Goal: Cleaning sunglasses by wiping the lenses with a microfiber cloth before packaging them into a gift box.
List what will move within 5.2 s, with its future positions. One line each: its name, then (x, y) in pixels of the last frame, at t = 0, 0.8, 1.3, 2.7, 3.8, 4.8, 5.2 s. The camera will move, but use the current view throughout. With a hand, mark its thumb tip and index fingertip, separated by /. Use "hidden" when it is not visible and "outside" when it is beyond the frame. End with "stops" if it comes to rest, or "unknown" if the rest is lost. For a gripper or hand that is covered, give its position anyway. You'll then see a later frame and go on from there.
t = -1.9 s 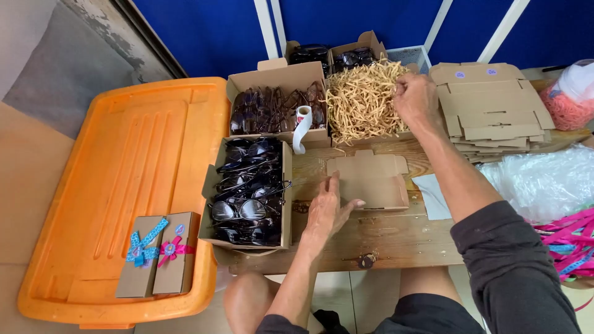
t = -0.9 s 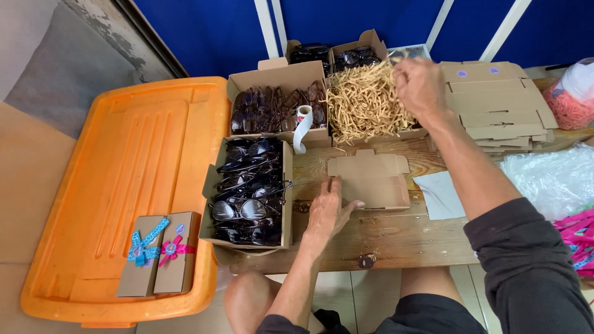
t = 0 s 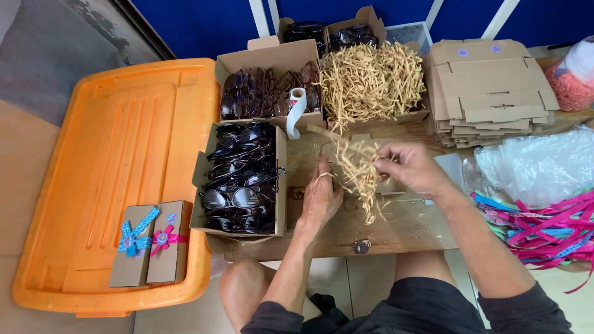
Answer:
handful of tan shredded paper: (360, 170) (363, 184) (360, 182) (367, 185) (362, 190) (359, 202) (360, 203)
left hand: (344, 187)/(326, 157) (345, 192)/(343, 170) (347, 196)/(339, 163) (365, 191)/(357, 195) (347, 199)/(354, 179) (360, 201)/(355, 194) (347, 206)/(347, 203)
right hand: (379, 169)/(378, 167) (368, 179)/(362, 164) (378, 194)/(360, 178) (389, 78)/(379, 68) (374, 185)/(363, 177) (366, 204)/(366, 194) (370, 199)/(368, 192)

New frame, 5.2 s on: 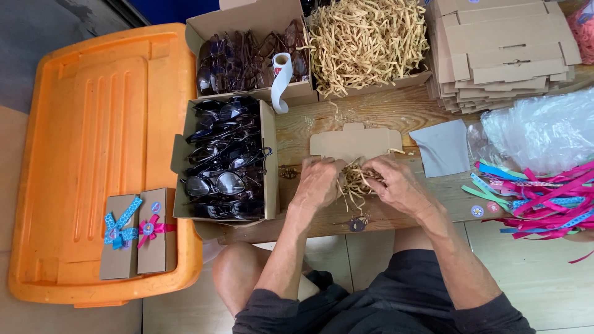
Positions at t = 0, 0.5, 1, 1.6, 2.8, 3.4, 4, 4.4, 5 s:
handful of tan shredded paper: (355, 181) (361, 177) (351, 179) (343, 182) (347, 177) (350, 172) (354, 164) (361, 149) (366, 168)
left hand: (342, 184)/(341, 181) (341, 181)/(342, 175) (342, 181)/(344, 160) (332, 173)/(339, 169) (340, 167)/(338, 169) (359, 168)/(349, 141) (342, 159)/(350, 147) (343, 149)/(349, 133) (348, 173)/(360, 156)
right hand: (365, 177)/(363, 169) (375, 171)/(375, 162) (354, 177)/(351, 161) (351, 176)/(354, 179) (353, 169)/(343, 146) (364, 163)/(346, 158) (363, 157)/(357, 143) (367, 158)/(368, 126) (387, 163)/(382, 145)

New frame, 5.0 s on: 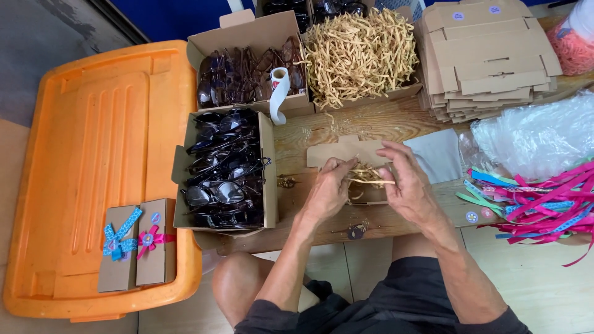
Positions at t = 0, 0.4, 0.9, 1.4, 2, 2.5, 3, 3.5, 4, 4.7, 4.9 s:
handful of tan shredded paper: (363, 175) (352, 185) (346, 186) (337, 188) (336, 188) (341, 188) (346, 189) (349, 188) (345, 189) (358, 188) (358, 188)
loose tan paper strands: hidden hidden hidden hidden hidden hidden hidden hidden hidden (373, 138) (352, 156)
left hand: (345, 181)/(357, 164) (342, 192)/(348, 174) (332, 182)/(330, 179) (322, 195)/(322, 186) (320, 184)/(326, 178) (330, 181)/(336, 177) (332, 179)/(333, 175) (326, 181)/(336, 174) (328, 176)/(332, 170) (343, 192)/(333, 163) (341, 190)/(325, 155)
right hand: (383, 170)/(377, 152) (363, 192)/(361, 192) (357, 192)/(360, 195) (342, 202)/(351, 192) (343, 200)/(346, 194) (344, 201)/(350, 191) (345, 198)/(352, 178) (363, 176)/(361, 172) (351, 180)/(349, 173) (382, 133)/(381, 129) (362, 155)/(355, 154)

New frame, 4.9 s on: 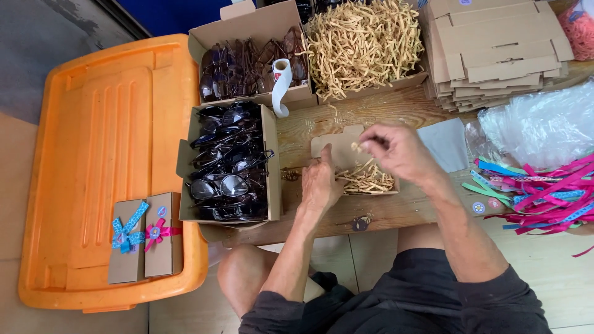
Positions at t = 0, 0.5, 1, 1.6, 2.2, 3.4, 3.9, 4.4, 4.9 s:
small open cardboard gift box: (357, 162) (357, 162) (357, 162) (357, 162) (357, 162) (357, 162) (363, 162) (366, 164) (374, 153)
handful of tan shredded paper: (364, 180) (364, 180) (364, 180) (364, 180) (364, 180) (356, 184) (359, 184) (365, 184) (375, 169)
loose tan paper strands: (356, 148) (349, 161) (348, 158) (409, 44) hidden hidden hidden hidden hidden
left hand: (345, 182)/(329, 148) (341, 185)/(327, 145) (338, 190)/(321, 138) (336, 180)/(337, 155) (330, 178)/(343, 166) (349, 185)/(351, 176) (360, 196)/(356, 175) (356, 187)/(355, 183) (369, 180)/(366, 170)
right hand: (366, 147)/(360, 146) (354, 156)/(353, 156) (356, 157)/(353, 153) (401, 28)/(409, 22) (384, 22)/(376, 21) (369, 185)/(373, 187) (369, 184)/(373, 181) (376, 186)/(375, 178) (381, 180)/(388, 174)

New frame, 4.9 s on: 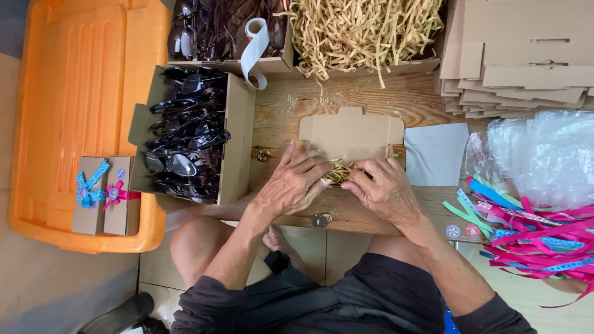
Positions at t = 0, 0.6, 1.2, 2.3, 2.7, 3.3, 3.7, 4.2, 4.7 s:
handful of tan shredded paper: (340, 172) (353, 170) (352, 173) (345, 175) (341, 171) (331, 171) (332, 173) (332, 176) (341, 176)
left hand: (329, 183)/(332, 170) (340, 173)/(343, 166) (343, 179)/(351, 160) (333, 173)/(332, 170) (328, 169)/(326, 166) (304, 174)/(314, 160) (313, 175)/(312, 177) (314, 174)/(310, 167) (320, 178)/(330, 171)
right hand: (342, 186)/(353, 179) (343, 190)/(359, 154) (349, 189)/(363, 178) (349, 191)/(367, 186) (346, 183)/(356, 174) (344, 186)/(354, 177) (341, 189)/(352, 185) (332, 201)/(347, 187) (357, 187)/(361, 186)

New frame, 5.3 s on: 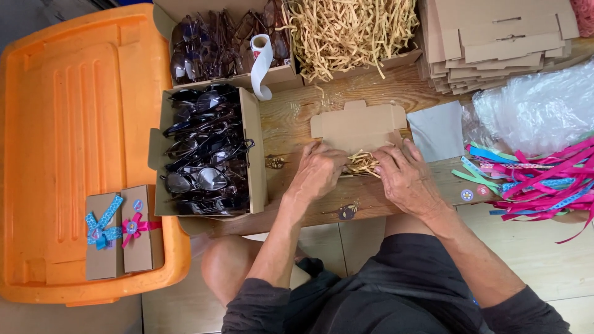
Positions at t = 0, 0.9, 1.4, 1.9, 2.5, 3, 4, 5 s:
handful of tan shredded paper: (361, 163) (363, 165) (363, 167) (363, 166) (358, 172) (357, 173) (373, 169) (369, 173)
left hand: (344, 170)/(346, 170) (341, 169)/(344, 173) (345, 174)/(345, 174) (352, 170)/(347, 169) (348, 172)/(346, 177) (341, 171)/(344, 179) (369, 187)/(371, 176) (365, 179)/(364, 179)
right hand: (373, 166)/(371, 153) (390, 167)/(386, 164) (373, 183)/(386, 172) (376, 180)/(380, 168) (371, 177)/(369, 175) (374, 176)/(365, 175) (379, 191)/(383, 175) (378, 178)/(379, 175)

